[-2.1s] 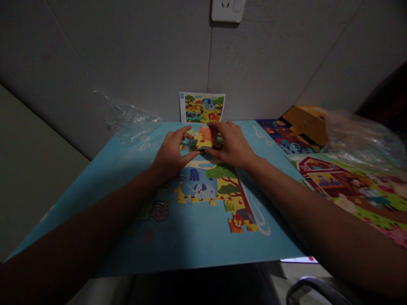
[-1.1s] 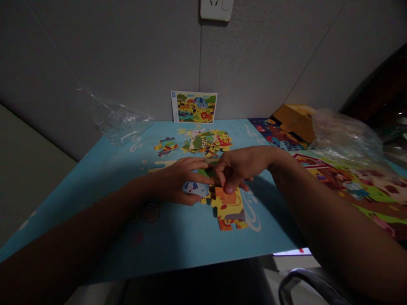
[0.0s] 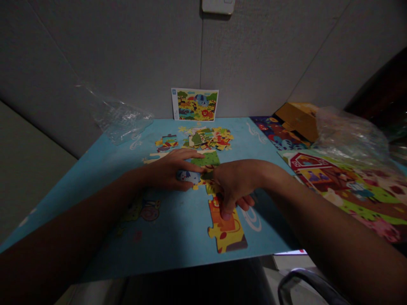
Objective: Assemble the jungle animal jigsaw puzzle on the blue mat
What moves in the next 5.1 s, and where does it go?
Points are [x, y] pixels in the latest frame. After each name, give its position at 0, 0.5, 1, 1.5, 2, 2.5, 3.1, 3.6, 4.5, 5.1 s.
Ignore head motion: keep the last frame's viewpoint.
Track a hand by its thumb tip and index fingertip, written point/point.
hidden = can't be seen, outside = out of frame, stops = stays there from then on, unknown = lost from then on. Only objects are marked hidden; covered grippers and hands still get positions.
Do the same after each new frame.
dark green and cream puzzle piece: [200, 138] [200, 138] [198, 139] [196, 140] [176, 128] [170, 127] [172, 141] hidden hidden hidden
green and yellow puzzle piece: hidden hidden hidden hidden hidden [208, 136] [204, 136] [189, 133] [173, 143] [174, 143]
left hand: [190, 185]/[204, 174] [191, 185]/[203, 174] [192, 157]/[195, 158] [187, 150]/[184, 125] [177, 138]/[173, 120] [168, 137]/[167, 117] [178, 147]/[172, 128] [184, 142]/[181, 124] [177, 147]/[170, 137] [180, 149]/[173, 135]
right hand: [217, 234]/[237, 210] [208, 219]/[229, 204] [198, 149]/[196, 140] [200, 148]/[196, 133] [197, 142]/[201, 121] [205, 144]/[206, 128] [209, 142]/[207, 122] [196, 143]/[189, 118] [207, 143]/[211, 138] [211, 146]/[209, 124]

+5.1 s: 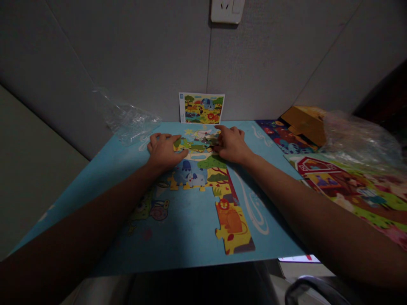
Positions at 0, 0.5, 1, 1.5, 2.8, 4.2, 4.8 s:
pale sky puzzle piece: [213, 141] [214, 141] [201, 130] [182, 131] hidden hidden hidden
gray animal puzzle piece: hidden hidden hidden [213, 137] [190, 140] hidden hidden
orange spotted animal puzzle piece: hidden hidden hidden hidden [213, 139] [195, 140] [180, 144]
left hand: [186, 151]/[180, 137] [187, 151]/[181, 138] [195, 151]/[186, 123] [186, 144]/[176, 125] [189, 147]/[189, 127] [195, 149]/[190, 129] [185, 149]/[178, 138]
right hand: [217, 149]/[215, 127] [217, 148]/[218, 129] [210, 142]/[203, 120] [208, 142]/[211, 121] [203, 147]/[199, 124] [198, 150]/[197, 128] [216, 146]/[217, 139]

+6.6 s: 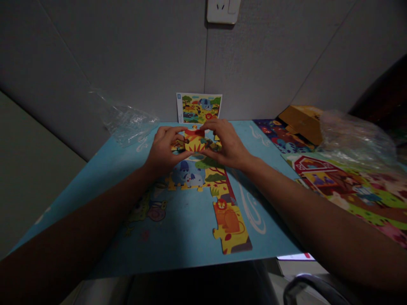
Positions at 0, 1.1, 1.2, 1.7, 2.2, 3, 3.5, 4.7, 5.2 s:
yellow puzzle piece with red grass: [195, 141] [196, 155] [197, 156] [205, 182] [204, 197] [202, 207] [202, 209] [203, 221] [207, 235]
left hand: [192, 151]/[187, 131] [193, 168]/[188, 149] [194, 171]/[187, 152] [197, 202]/[195, 174] [202, 177]/[201, 180] [198, 184]/[198, 179] [198, 197]/[194, 183] [208, 223]/[198, 207] [210, 236]/[213, 228]
right hand: [200, 151]/[197, 131] [201, 167]/[202, 155] [201, 167]/[205, 163] [201, 175]/[205, 173] [205, 188]/[214, 185] [200, 186]/[208, 189] [204, 190]/[212, 186] [210, 169]/[218, 168] [209, 169]/[217, 168]

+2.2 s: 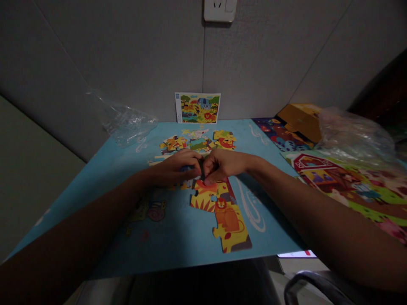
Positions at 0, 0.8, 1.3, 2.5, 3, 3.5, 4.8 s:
yellow puzzle piece with red grass: [204, 197] [202, 206] [202, 209] [202, 221] [207, 234] [209, 240] [208, 239]
left hand: [201, 177]/[200, 179] [198, 183]/[197, 178] [198, 196]/[194, 183] [208, 223]/[198, 206] [210, 235]/[213, 227] [217, 247]/[208, 245] [213, 242]/[214, 240]
right hand: [205, 187]/[214, 184] [200, 185]/[207, 188] [204, 189]/[212, 186] [210, 169]/[218, 167] [209, 168]/[216, 167] [208, 169]/[216, 168] [229, 133]/[232, 134]

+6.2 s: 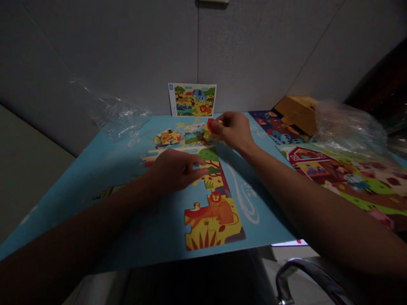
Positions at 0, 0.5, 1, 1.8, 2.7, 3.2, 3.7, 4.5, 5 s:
red lion face puzzle piece: [214, 129] [189, 143] [188, 147] [188, 147] [195, 176] [194, 194] [194, 195] [195, 198] [195, 200]
left hand: [206, 173]/[201, 169] [178, 140]/[184, 134] [186, 155]/[190, 138] [183, 153]/[185, 137] [189, 162]/[187, 166] [191, 177]/[187, 180] [194, 178]/[187, 181] [194, 179]/[188, 183] [194, 187]/[189, 185]
right hand: [211, 126]/[215, 128] [184, 153]/[196, 159] [192, 151]/[203, 152] [195, 147]/[191, 138] [198, 169]/[204, 166] [198, 186]/[205, 180] [196, 185]/[207, 181] [196, 185]/[210, 182] [198, 189]/[209, 181]

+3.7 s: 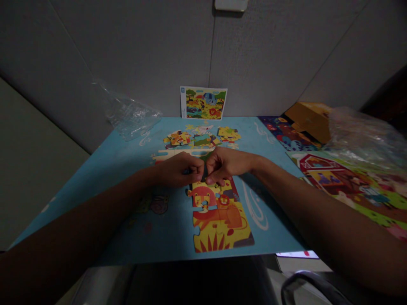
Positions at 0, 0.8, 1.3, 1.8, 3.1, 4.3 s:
yellow puzzle piece with green patch: [227, 133] [227, 133] [227, 133] [227, 133] [225, 133] [197, 138]
left hand: [203, 180]/[196, 182] [203, 181]/[197, 185] [202, 189]/[198, 186] [201, 189]/[190, 185] [209, 193]/[222, 171] [195, 149]/[191, 129]
right hand: [205, 187]/[215, 183] [205, 186]/[218, 185] [206, 191]/[218, 184] [207, 191]/[219, 182] [222, 135]/[229, 130] [204, 148]/[201, 118]

